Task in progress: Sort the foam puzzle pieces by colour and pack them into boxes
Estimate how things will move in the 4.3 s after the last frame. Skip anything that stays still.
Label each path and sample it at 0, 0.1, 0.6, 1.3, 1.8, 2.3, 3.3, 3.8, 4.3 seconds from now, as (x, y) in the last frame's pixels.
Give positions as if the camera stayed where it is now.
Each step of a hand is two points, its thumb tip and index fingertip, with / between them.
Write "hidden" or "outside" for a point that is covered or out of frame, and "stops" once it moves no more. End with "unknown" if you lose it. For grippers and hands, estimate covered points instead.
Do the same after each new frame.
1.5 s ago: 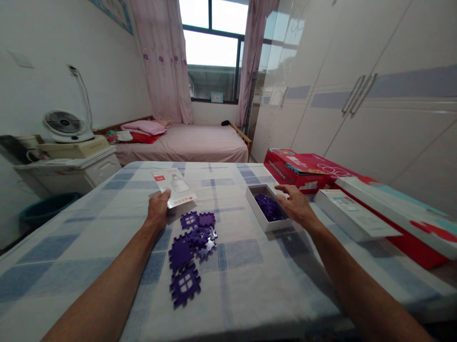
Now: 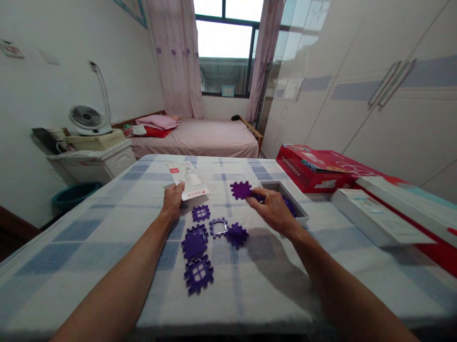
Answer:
bright purple solid foam piece: (241, 190) (271, 180) (285, 203) hidden hidden hidden hidden hidden hidden
dark purple solid foam piece: (236, 236) (236, 236) (236, 236) (236, 236) (236, 236) (229, 235) (232, 206) (278, 193) (275, 192)
dark purple solid foam piece: (195, 242) (195, 242) (195, 242) (195, 242) (195, 242) (195, 242) (231, 208) (278, 194) (275, 193)
right hand: (251, 197)/(246, 199) (276, 189)/(274, 191) (288, 190)/(288, 190) (281, 193)/(278, 193) (248, 222)/(243, 212) (228, 229)/(229, 235) (235, 206)/(235, 197) (280, 187)/(278, 181) (278, 196)/(271, 191)

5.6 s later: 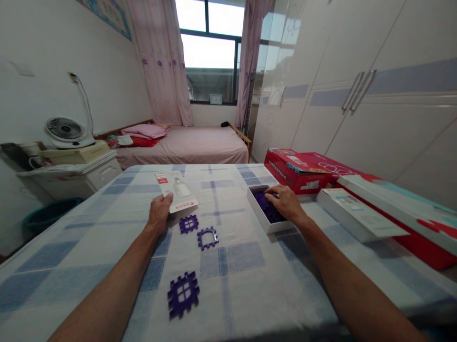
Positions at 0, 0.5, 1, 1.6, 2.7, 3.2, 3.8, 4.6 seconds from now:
purple hollow frame foam piece: (208, 238) (208, 238) (195, 261) (187, 288) hidden hidden hidden hidden
purple window foam piece: (189, 224) (189, 224) (189, 224) (189, 224) (189, 224) (189, 224) (205, 214) (269, 199)
right hand: (268, 194)/(266, 193) (208, 252)/(206, 222) (194, 279)/(188, 248) (185, 312)/(180, 276) (277, 212)/(272, 204) (221, 223)/(216, 212) (206, 221)/(205, 208) (268, 192)/(271, 197)

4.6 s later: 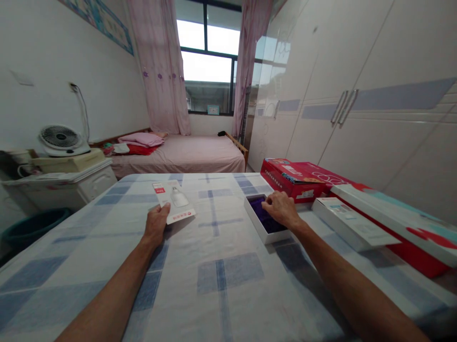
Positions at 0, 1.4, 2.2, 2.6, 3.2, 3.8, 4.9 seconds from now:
small open white box: (268, 219) (268, 218) (264, 219) (261, 221) (255, 233) stops
right hand: (265, 201)/(267, 206) (275, 214)/(277, 220) (280, 214)/(274, 216) (273, 221)/(266, 208) (265, 231)/(263, 235) (255, 217)/(255, 223) (257, 226)/(261, 231)

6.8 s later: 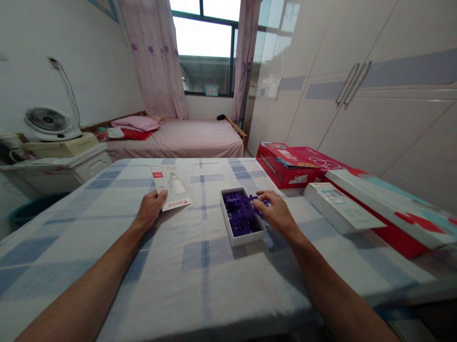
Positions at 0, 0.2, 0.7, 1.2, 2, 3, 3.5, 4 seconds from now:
white light bulb packaging card: (171, 188) (171, 188) (172, 188) (172, 187) (172, 187) (161, 181) (195, 176) hidden
purple toothed foam piece: (264, 203) (264, 203) (264, 203) (262, 205) (245, 199) hidden hidden hidden
right hand: (255, 201)/(257, 206) (245, 205)/(247, 210) (243, 205)/(243, 209) (260, 210)/(264, 196) (249, 210)/(252, 188) (243, 218)/(242, 210) (242, 233)/(244, 212) (229, 229)/(235, 210)

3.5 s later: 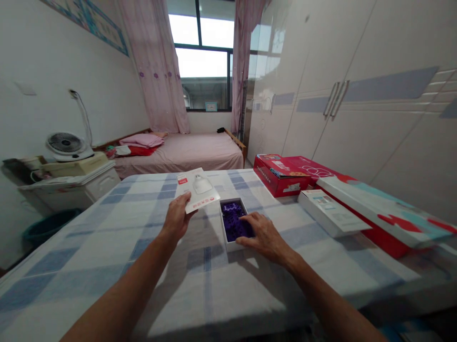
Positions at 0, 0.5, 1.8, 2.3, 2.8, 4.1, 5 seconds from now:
white light bulb packaging card: (197, 189) hidden (233, 206) (237, 219) (231, 203) (204, 196) (205, 196)
small open white box: (236, 224) (236, 224) (243, 235) stops
right hand: (239, 239)/(241, 220) (227, 235)/(233, 218) (254, 209)/(250, 198) (250, 226)/(246, 215) (244, 210)/(243, 197) (232, 212)/(239, 216) (244, 201)/(246, 207)

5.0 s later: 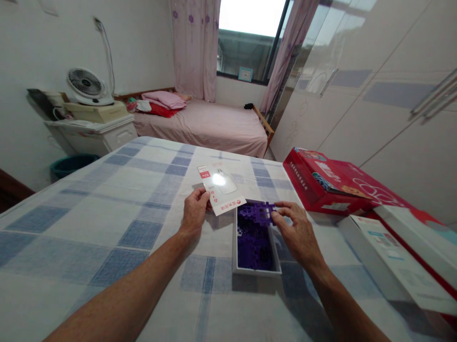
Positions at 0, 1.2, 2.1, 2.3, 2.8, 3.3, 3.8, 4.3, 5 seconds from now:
purple cut-out foam piece: (262, 213) (253, 216) stops
right hand: (275, 213)/(273, 220) (254, 245)/(258, 244) (258, 251)/(258, 242) (257, 231)/(258, 228) (269, 218)/(264, 225) (249, 244)/(247, 223) (262, 223)/(257, 216) (260, 225)/(256, 218) (259, 225)/(261, 222)

